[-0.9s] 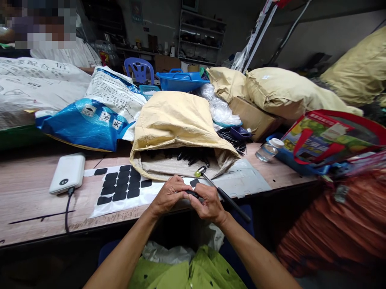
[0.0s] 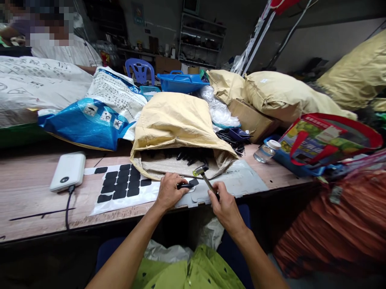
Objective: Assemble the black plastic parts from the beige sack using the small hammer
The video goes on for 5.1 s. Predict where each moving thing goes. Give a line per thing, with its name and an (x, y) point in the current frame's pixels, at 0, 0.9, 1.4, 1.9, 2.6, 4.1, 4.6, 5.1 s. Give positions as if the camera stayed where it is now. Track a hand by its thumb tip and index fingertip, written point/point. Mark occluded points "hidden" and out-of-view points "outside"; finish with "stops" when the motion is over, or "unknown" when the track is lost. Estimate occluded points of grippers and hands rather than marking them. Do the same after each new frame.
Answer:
small hammer: (212, 188) (213, 191) (202, 197) (221, 184) (230, 180) (226, 179) (206, 192) (201, 191)
black plastic part: (185, 186) (184, 187) (183, 186) (185, 183) (199, 223) hidden hidden hidden
left hand: (187, 189)/(188, 183) (185, 189)/(188, 184) (185, 187)/(188, 184) (184, 179)/(184, 187) (195, 219)/(201, 219) (187, 186)/(187, 182) (185, 185)/(186, 181) (184, 185)/(185, 181)
right hand: (212, 190)/(210, 186) (215, 196)/(210, 181) (209, 203)/(201, 187) (225, 188)/(217, 176) (227, 177)/(223, 168) (225, 181)/(222, 170) (211, 196)/(203, 183) (207, 197)/(199, 185)

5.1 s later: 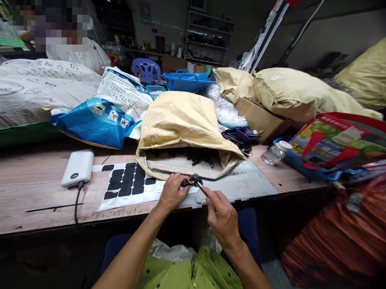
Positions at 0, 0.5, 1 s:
small hammer: (205, 193) (219, 185) (221, 187)
black plastic part: (188, 182) (193, 183) (203, 206)
left hand: (188, 185)/(189, 181) (187, 178)/(186, 186) (199, 207)/(197, 210)
right hand: (212, 199)/(203, 186) (222, 186)/(215, 177) (220, 188)/(215, 177)

